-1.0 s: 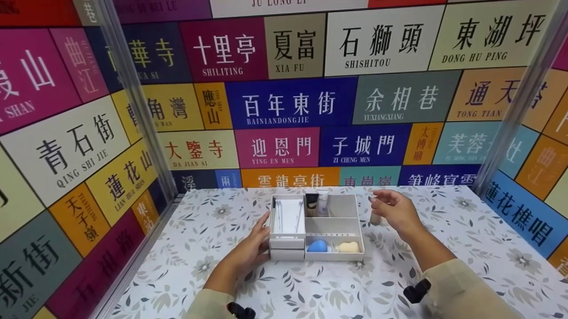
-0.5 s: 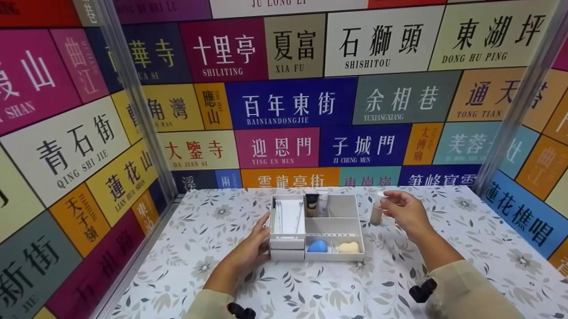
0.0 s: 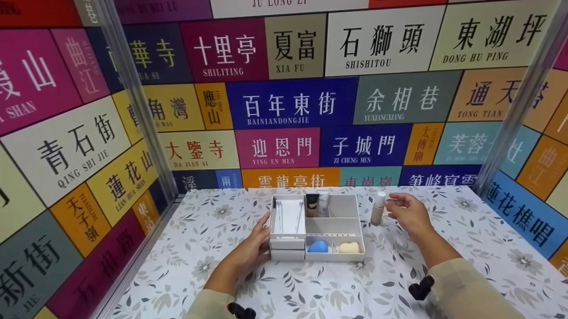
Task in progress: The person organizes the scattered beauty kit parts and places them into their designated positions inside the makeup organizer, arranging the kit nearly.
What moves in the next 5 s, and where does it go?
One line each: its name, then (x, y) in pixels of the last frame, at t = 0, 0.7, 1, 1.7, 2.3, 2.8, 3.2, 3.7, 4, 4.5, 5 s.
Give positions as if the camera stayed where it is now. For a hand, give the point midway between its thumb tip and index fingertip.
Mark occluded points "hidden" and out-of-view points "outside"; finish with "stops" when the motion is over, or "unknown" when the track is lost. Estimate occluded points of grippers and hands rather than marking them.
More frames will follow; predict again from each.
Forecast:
beige foundation bottle with white cap: (378, 209) (378, 209) (378, 209) (377, 203) (370, 202) (355, 199) (347, 198) (345, 202) (343, 204) stops
right hand: (391, 194) (388, 194) (384, 195) (383, 190) (376, 186) (361, 183) (354, 182) (350, 187) (349, 190) (348, 195) (348, 196)

